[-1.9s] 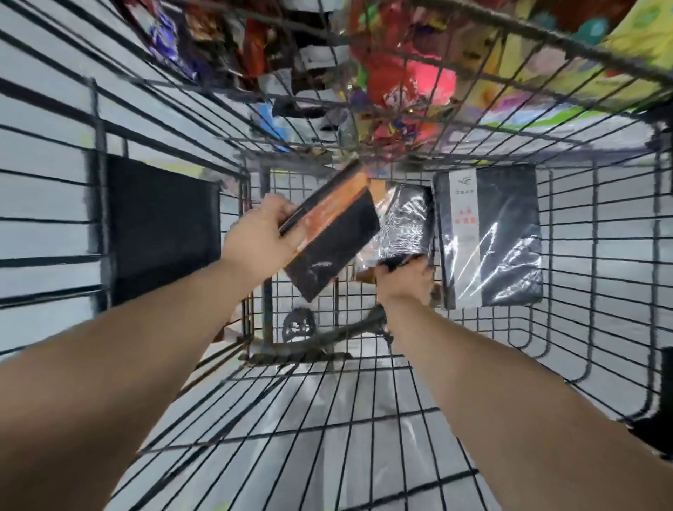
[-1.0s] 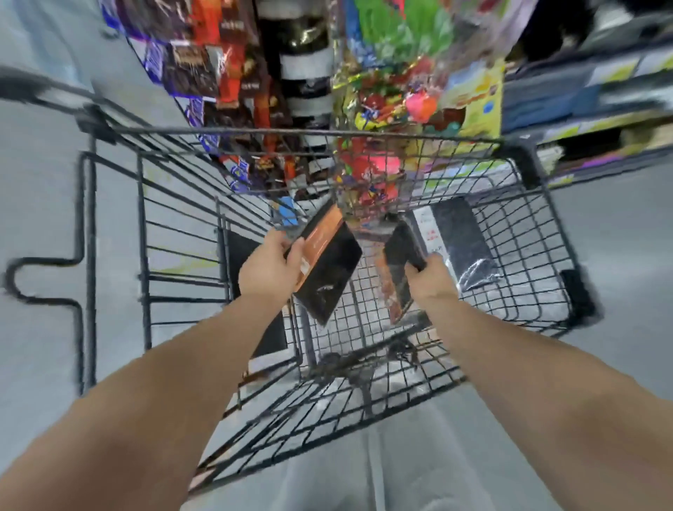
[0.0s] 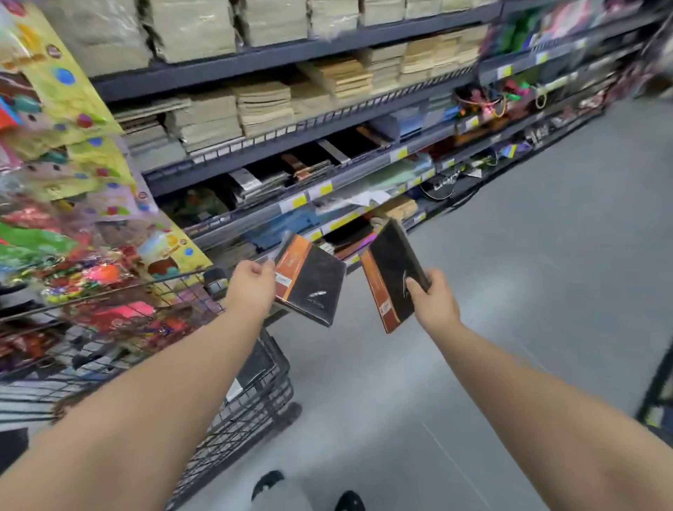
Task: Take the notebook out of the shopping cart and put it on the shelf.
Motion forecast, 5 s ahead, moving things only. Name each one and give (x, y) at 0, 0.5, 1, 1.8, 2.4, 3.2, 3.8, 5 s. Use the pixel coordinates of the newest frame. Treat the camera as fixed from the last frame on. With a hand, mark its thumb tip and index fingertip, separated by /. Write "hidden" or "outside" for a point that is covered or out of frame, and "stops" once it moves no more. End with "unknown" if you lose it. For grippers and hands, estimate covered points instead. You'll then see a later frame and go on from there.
black notebook with copper band: (310, 279) (331, 253) (335, 209) (328, 210) (332, 221) (329, 182) (324, 153) (319, 149)
black notebook with copper band: (393, 274) (401, 238) (372, 172) (317, 155) (315, 154) (315, 154) hidden hidden
left hand: (268, 259)/(265, 276) (308, 233)/(300, 243) (316, 202)/(308, 207) (316, 203)/(289, 184) (310, 221)/(309, 223) (302, 209)/(302, 209) (311, 220)/(291, 200) (311, 221)/(290, 203)
right hand: (411, 276)/(417, 280) (413, 235)/(418, 241) (384, 176)/(385, 183) (325, 171)/(325, 167) (330, 184)/(337, 191) (341, 208)/(339, 204) (336, 169)/(343, 166) (323, 198)/(322, 197)

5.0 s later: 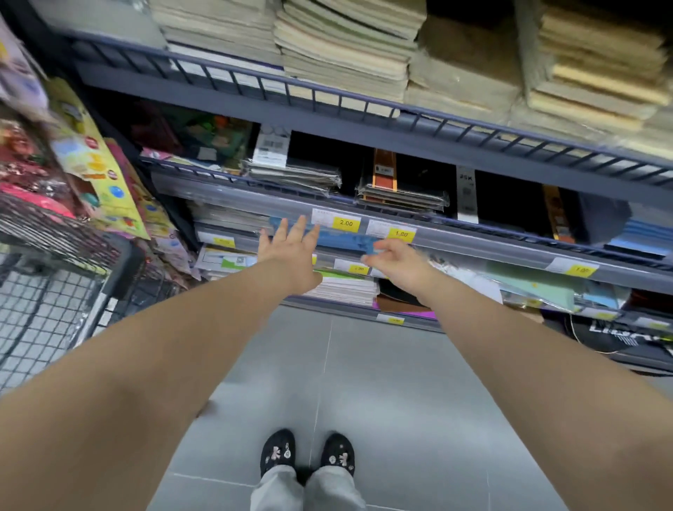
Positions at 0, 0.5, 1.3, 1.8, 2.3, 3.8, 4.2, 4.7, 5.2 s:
large black notebook with white band: (126, 306) (126, 306) (126, 306) (126, 306) (126, 306) (47, 308) (65, 280) (44, 290) outside
small black notebook with orange band: hidden hidden hidden hidden hidden (11, 349) (54, 323) outside outside
left hand: (319, 272)/(316, 221) (133, 370)/(94, 299) outside outside outside (7, 373)/(30, 358) (93, 359)/(81, 355) (17, 341)/(12, 336) outside
right hand: (360, 256)/(370, 247) (200, 342)/(218, 274) outside outside/(20, 333) (39, 349)/(90, 337) (42, 325)/(66, 313) (60, 309)/(84, 289) (49, 317)/(70, 294) outside

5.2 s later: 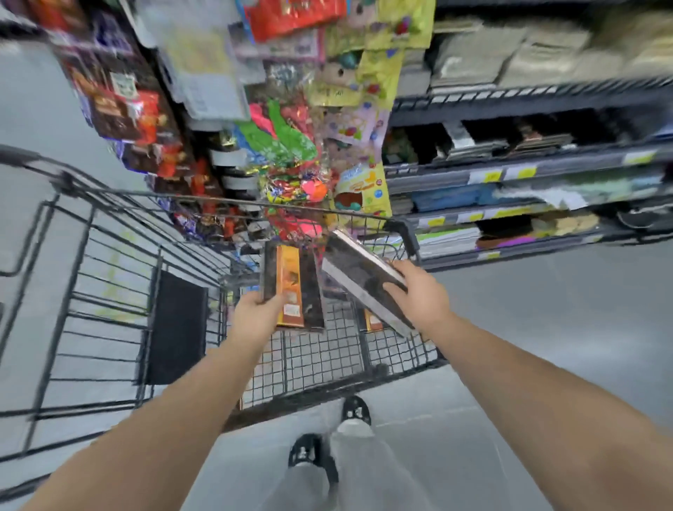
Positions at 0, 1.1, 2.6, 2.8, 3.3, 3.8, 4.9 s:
large black notebook with white band: (366, 282) outside (594, 142) (600, 138) (594, 132) (586, 129) (586, 129)
small black notebook with orange band: (292, 284) (651, 276) (586, 197) (579, 200) (558, 201) (570, 199) outside
left hand: (291, 292)/(279, 301) (597, 278)/(590, 281) (565, 202)/(547, 201) (558, 202)/(545, 201) (541, 203)/(529, 205) (558, 201)/(546, 202) (607, 186)/(598, 163)
right hand: (387, 281)/(389, 268) outside (620, 132)/(613, 138) (611, 148)/(621, 134) (610, 151)/(612, 145) (607, 151)/(612, 144) outside

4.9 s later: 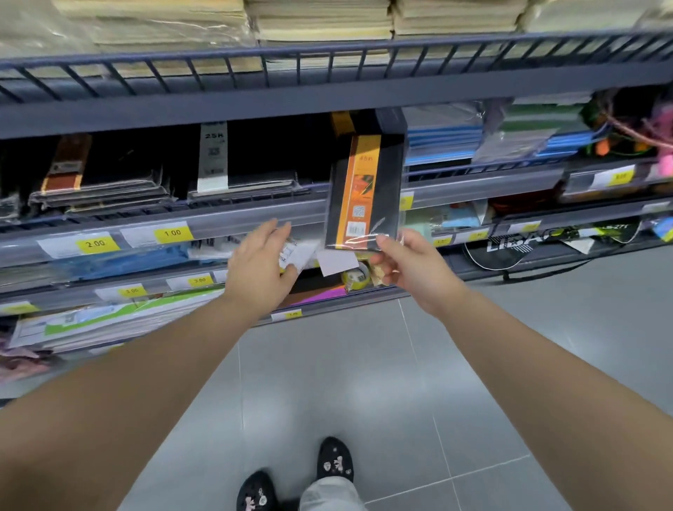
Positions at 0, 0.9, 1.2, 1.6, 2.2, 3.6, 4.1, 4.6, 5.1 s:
small black notebook with orange band: (364, 192) (365, 144) stops
left hand: (293, 261)/(284, 219) (282, 275)/(279, 213) (288, 279)/(285, 215) (197, 344)/(167, 272) outside outside outside outside outside
right hand: (377, 238)/(380, 245) (381, 169)/(388, 178) (362, 194)/(371, 212) (239, 303)/(266, 246) outside outside outside outside outside

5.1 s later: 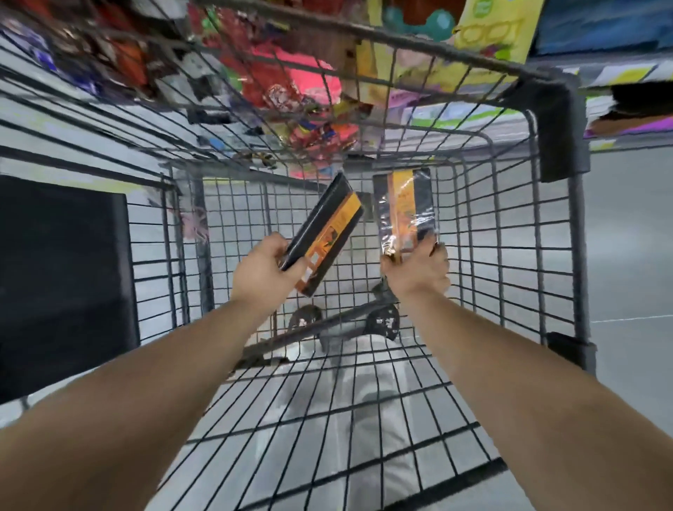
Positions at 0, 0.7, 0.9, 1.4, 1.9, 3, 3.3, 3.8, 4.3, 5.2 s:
small black notebook with orange band: (324, 234) (288, 265) (320, 273) outside outside outside outside outside outside outside
small black notebook with orange band: (405, 214) (384, 305) outside hidden hidden outside outside outside outside outside
left hand: (305, 254)/(291, 254) (261, 270)/(230, 276) (278, 288)/(221, 299) outside outside outside outside outside outside outside
right hand: (382, 256)/(435, 234) (378, 286)/(384, 295) (490, 348)/(491, 372) outside outside outside outside outside outside outside

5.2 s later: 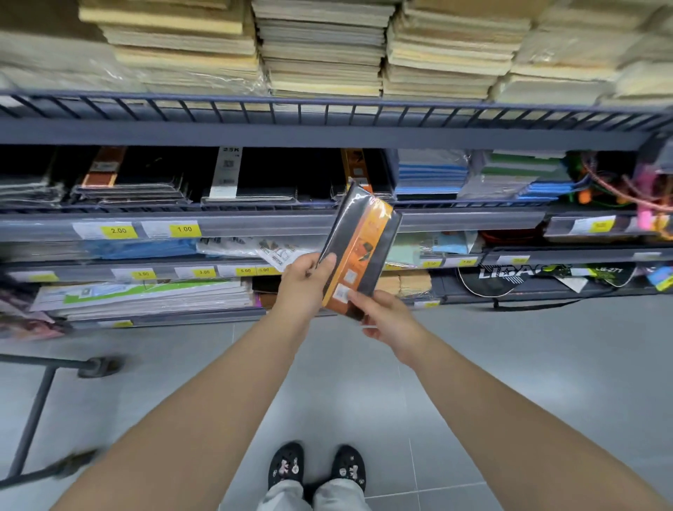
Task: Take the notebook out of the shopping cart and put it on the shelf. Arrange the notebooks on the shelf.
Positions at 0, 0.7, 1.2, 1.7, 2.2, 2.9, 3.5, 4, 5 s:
small black notebook with orange band: (357, 251) (369, 189) (361, 174) (362, 174) (360, 170) (359, 164) (364, 175) (364, 176) (352, 182)
left hand: (334, 254)/(337, 270) (308, 243)/(307, 198) (325, 226)/(323, 198) (335, 228)/(340, 190) (345, 224)/(341, 184) (364, 191)/(333, 176) (359, 204)/(351, 181) (356, 217)/(350, 177) (241, 217)/(222, 183)
right hand: (348, 289)/(350, 298) (381, 211)/(383, 212) (375, 195)/(393, 213) (374, 226)/(384, 194) (372, 219)/(382, 190) (377, 216)/(380, 181) (388, 234)/(384, 204) (382, 225)/(378, 194) (282, 201)/(287, 170)

